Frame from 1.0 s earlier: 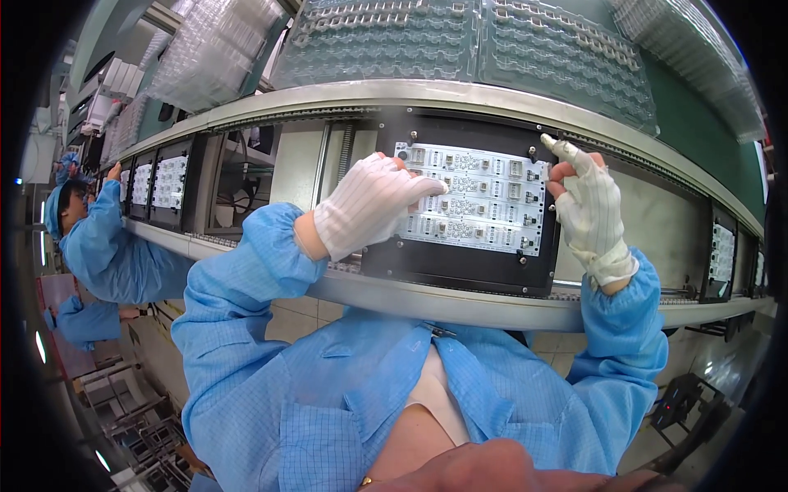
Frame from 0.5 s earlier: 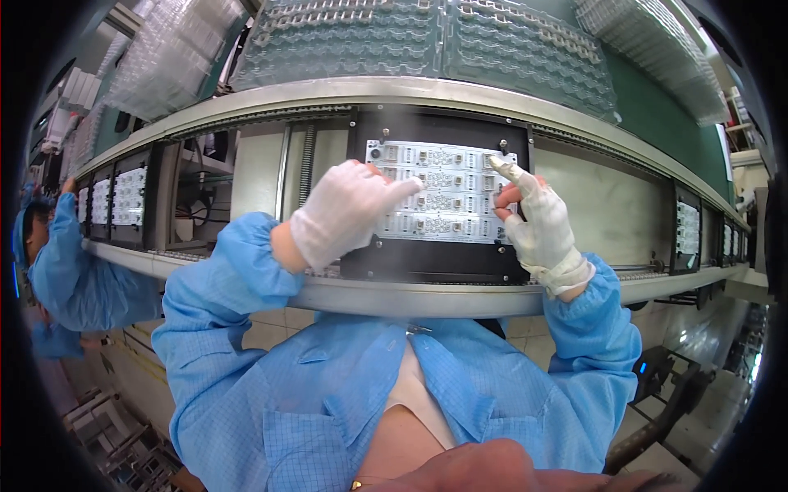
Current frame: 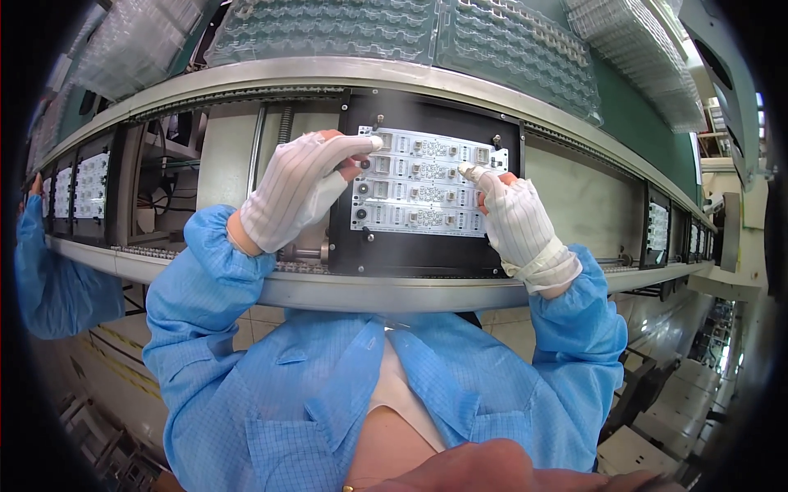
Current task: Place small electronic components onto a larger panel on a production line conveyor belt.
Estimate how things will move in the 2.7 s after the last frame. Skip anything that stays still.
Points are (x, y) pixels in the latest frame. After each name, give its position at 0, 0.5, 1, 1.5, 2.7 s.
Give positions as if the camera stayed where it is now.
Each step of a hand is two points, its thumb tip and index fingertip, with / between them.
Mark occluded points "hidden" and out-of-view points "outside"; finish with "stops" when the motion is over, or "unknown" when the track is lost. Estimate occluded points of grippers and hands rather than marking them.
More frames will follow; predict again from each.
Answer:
small metal connector: hidden hidden hidden outside (390, 204)
small metal connector: hidden hidden outside outside (513, 176)
left hand: (352, 171)/(369, 146) (330, 132)/(351, 110) outside outside (376, 225)/(407, 204)
right hand: (495, 207)/(467, 169) (486, 204)/(455, 169) (534, 121)/(524, 76) (494, 11)/outside (514, 188)/(506, 145)

